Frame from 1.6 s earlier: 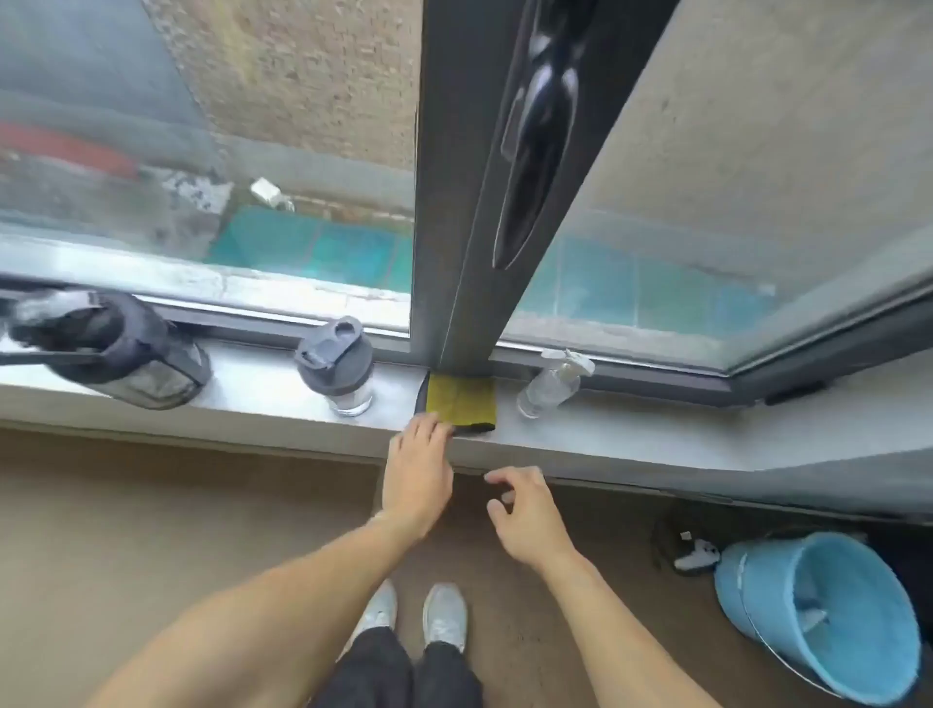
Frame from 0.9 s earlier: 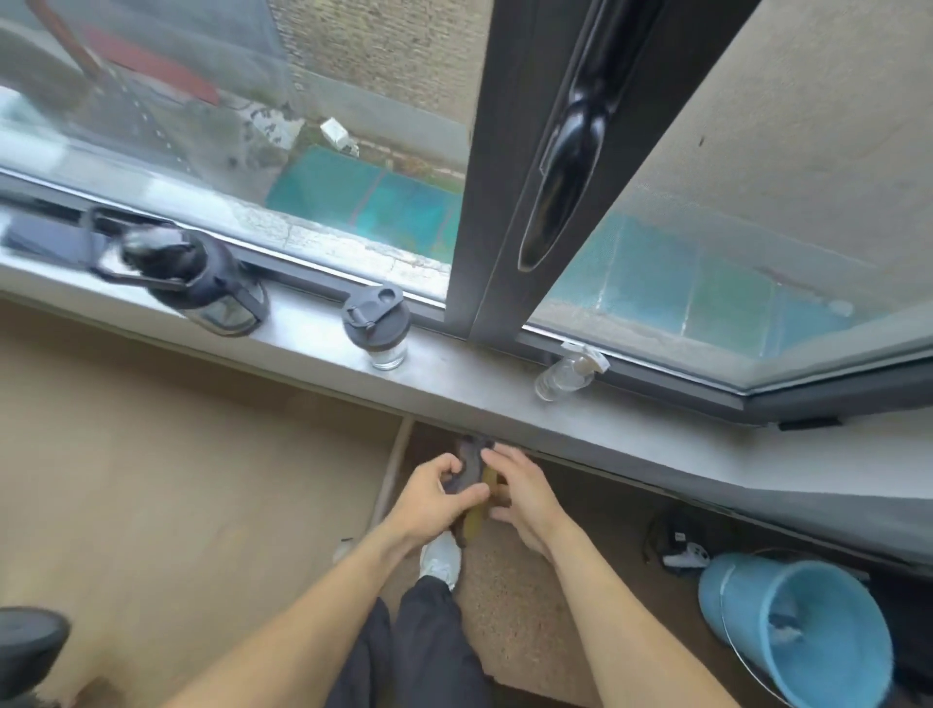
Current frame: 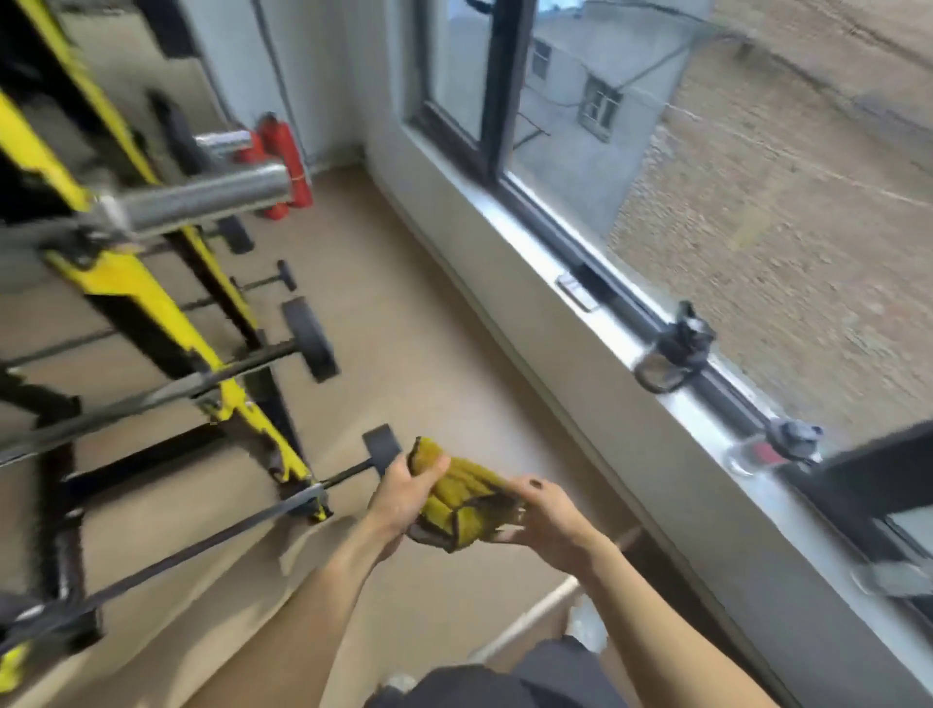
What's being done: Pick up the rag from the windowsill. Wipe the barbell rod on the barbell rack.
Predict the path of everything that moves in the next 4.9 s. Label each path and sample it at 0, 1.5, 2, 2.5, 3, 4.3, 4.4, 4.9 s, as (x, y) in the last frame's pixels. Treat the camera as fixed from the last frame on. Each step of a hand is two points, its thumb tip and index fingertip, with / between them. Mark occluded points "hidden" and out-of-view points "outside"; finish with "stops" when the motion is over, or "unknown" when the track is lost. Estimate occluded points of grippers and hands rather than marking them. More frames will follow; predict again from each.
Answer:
yellow and gray rag: (459, 501) outside outside outside outside outside outside outside
left hand: (442, 458)/(444, 470) outside outside outside outside outside outside outside
right hand: (489, 479)/(488, 495) outside outside outside outside outside outside outside

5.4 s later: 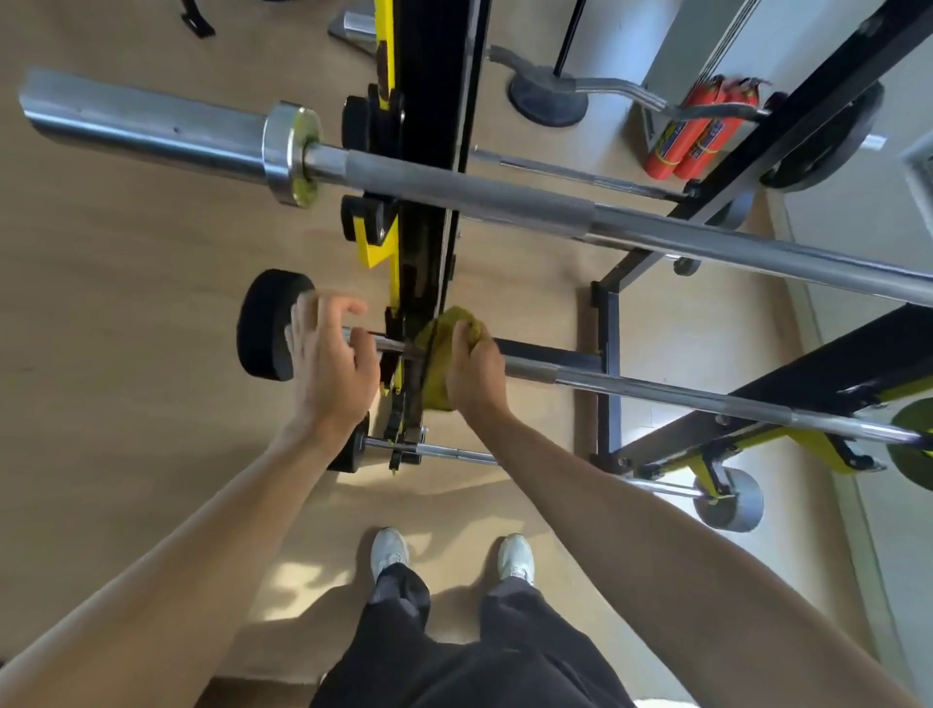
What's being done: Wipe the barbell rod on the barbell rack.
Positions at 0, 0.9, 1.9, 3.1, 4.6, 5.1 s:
yellow and gray rag: (443, 355) (363, 337) (492, 368) (746, 411) (662, 487) (646, 541)
left hand: (358, 326)/(355, 313) (362, 375)/(336, 334) (474, 400)/(460, 335) (538, 396)/(516, 369) (609, 523)/(603, 483) (646, 555)/(638, 546)
right hand: (464, 320)/(450, 337) (375, 376)/(357, 367) (492, 379)/(501, 365) (740, 418)/(754, 414) (675, 479)/(667, 471) (654, 539)/(655, 530)

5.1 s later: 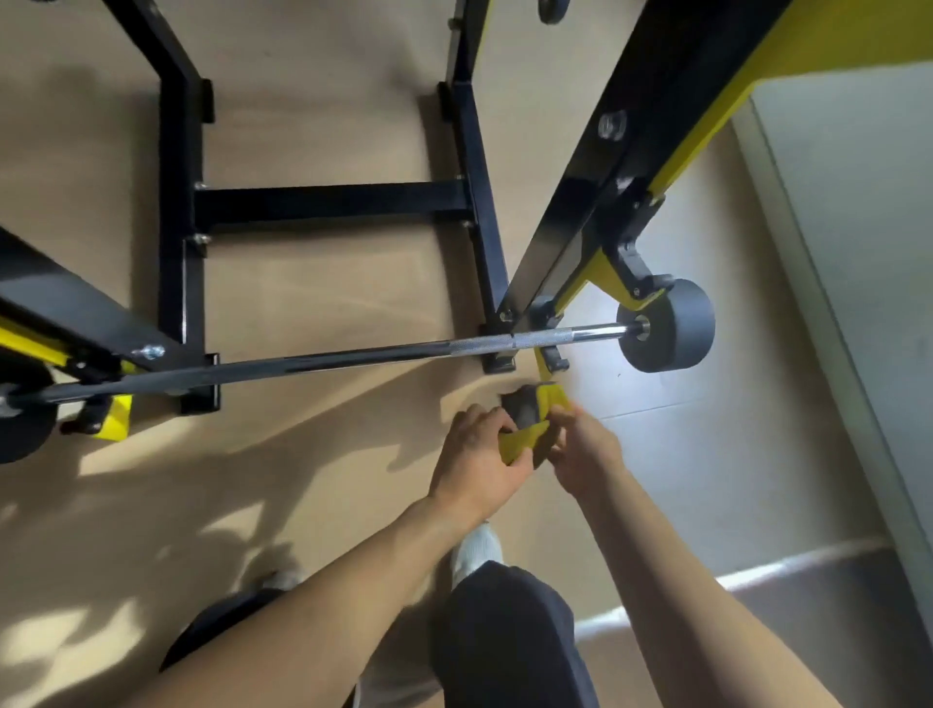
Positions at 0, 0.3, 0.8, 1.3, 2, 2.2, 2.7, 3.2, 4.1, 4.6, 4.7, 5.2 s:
yellow and gray rag: (531, 420) (574, 374) (532, 345) (484, 356) (422, 361) (402, 365) (336, 363) (270, 370) (107, 385) (118, 382) (126, 383) (233, 390)
left hand: (529, 446)/(515, 434) (556, 407)/(542, 401) (501, 376)/(500, 374) (469, 373)/(472, 374) (399, 374)/(399, 335) (371, 371)/(366, 328) (245, 376)/(265, 365) (228, 370)/(250, 350) (117, 414)/(136, 398) (145, 395)/(157, 386) (145, 395)/(161, 385) (221, 392)/(238, 394)
right hand: (548, 412)/(545, 398) (604, 352)/(616, 345) (531, 361)/(544, 329) (480, 374)/(475, 331) (406, 368)/(425, 353) (388, 362)/(400, 356) (331, 364)/(341, 357) (268, 370)/(275, 368) (114, 385)/(114, 381) (164, 411)/(119, 393) (168, 402)/(125, 379) (253, 413)/(236, 401)

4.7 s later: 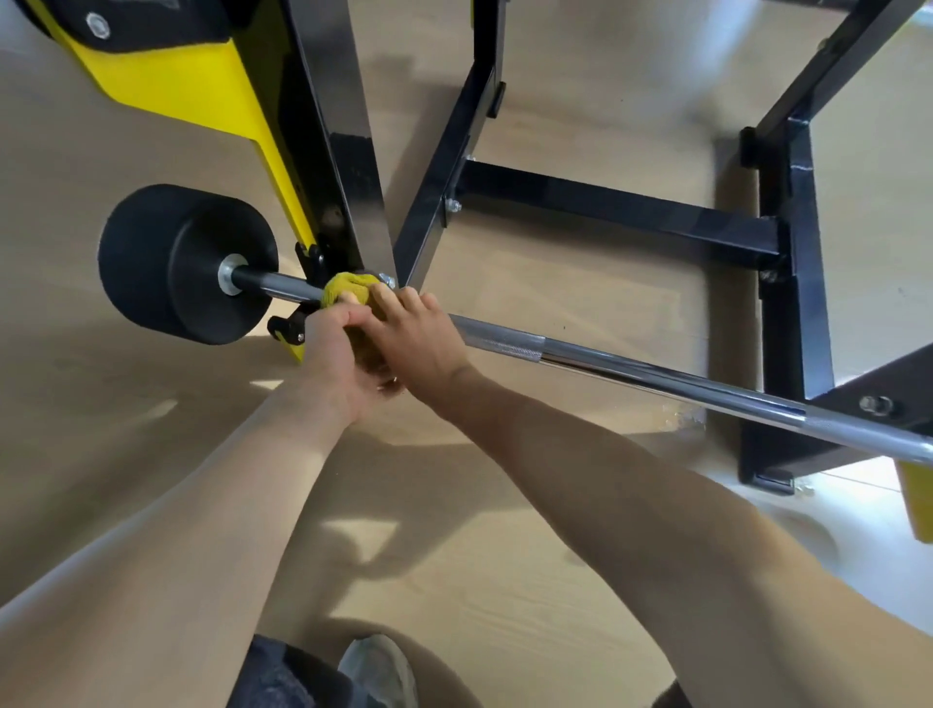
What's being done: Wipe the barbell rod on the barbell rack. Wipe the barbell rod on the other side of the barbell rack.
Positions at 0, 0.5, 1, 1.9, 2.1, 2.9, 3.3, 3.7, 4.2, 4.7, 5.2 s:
yellow and gray rag: (354, 295) (472, 353) hidden hidden hidden hidden outside outside hidden hidden hidden
left hand: (375, 313)/(388, 314) (457, 350)/(476, 361) unknown
right hand: (378, 344)/(352, 293) (481, 396)/(465, 371) unknown

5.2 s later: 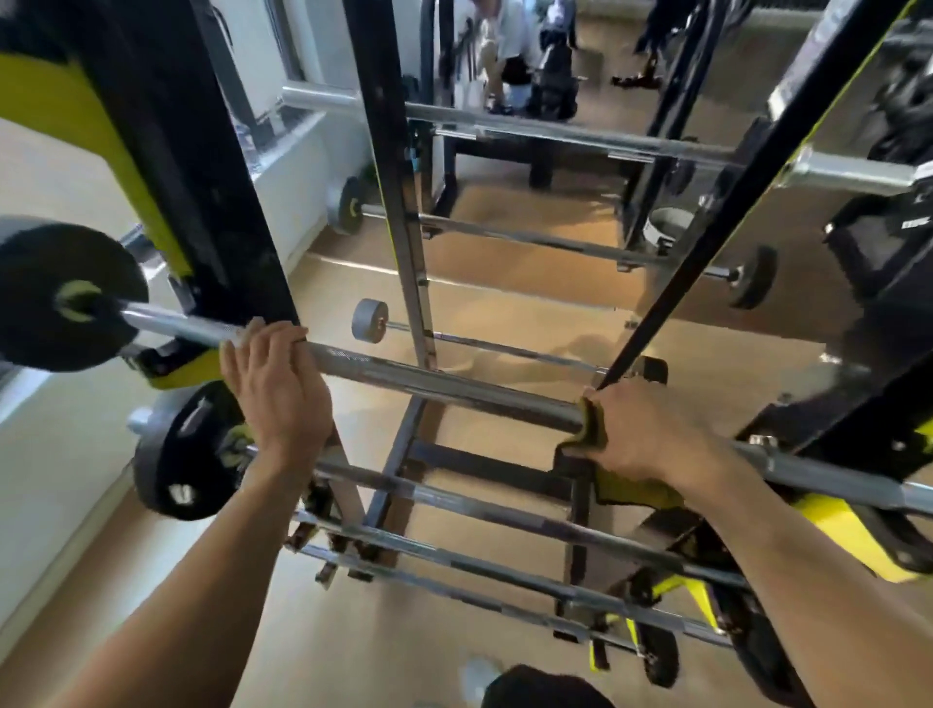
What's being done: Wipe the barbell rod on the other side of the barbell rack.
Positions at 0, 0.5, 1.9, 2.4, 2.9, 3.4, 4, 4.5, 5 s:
yellow and gray rag: (612, 460) (397, 390) (309, 401) (532, 419) (814, 441) (674, 663) (777, 599) (688, 565) (638, 557)
left hand: (298, 343)/(306, 334) (273, 340)/(287, 327) (264, 319)/(278, 326) (606, 426)/(602, 393) (856, 539)/(879, 476) (727, 612)/(708, 621) (671, 560)/(674, 536) (582, 548)/(581, 520) (538, 547)/(546, 499)
right hand: (549, 450)/(581, 428) (391, 381)/(405, 374) (299, 360)/(297, 321) (597, 433)/(606, 404) (812, 531)/(878, 493) (715, 638)/(717, 615) (794, 591)/(806, 583) (694, 589)/(696, 547) (623, 568)/(633, 550)

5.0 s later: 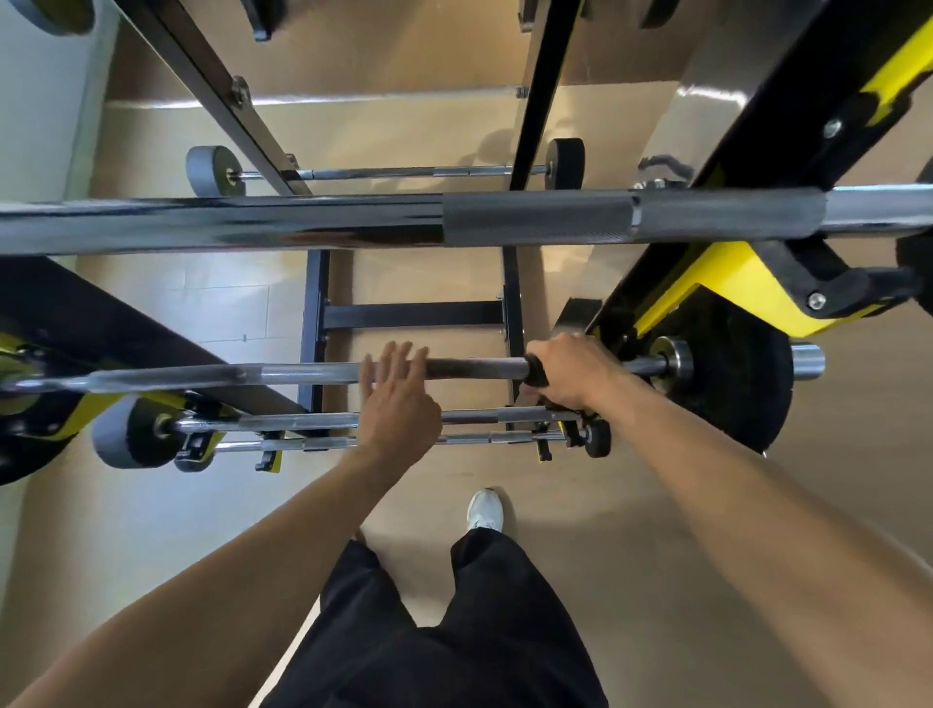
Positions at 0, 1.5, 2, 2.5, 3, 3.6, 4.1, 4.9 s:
yellow and gray rag: (536, 372) (224, 385) (219, 392) (197, 403) (53, 391) (14, 404) (187, 496) (187, 446)
left hand: (423, 395)/(423, 341) (142, 407)/(132, 391) (170, 395)/(192, 392) (154, 417)/(172, 412) (77, 414)/(111, 395) (71, 421)/(83, 396) (177, 480)/(185, 481) (187, 457)/(176, 454)
right hand: (522, 388)/(532, 367) (212, 385)/(233, 368) (234, 423)/(193, 359) (169, 403)/(164, 381) (32, 414)/(55, 350) (30, 403)/(5, 379) (154, 503)/(189, 462) (202, 439)/(188, 418)

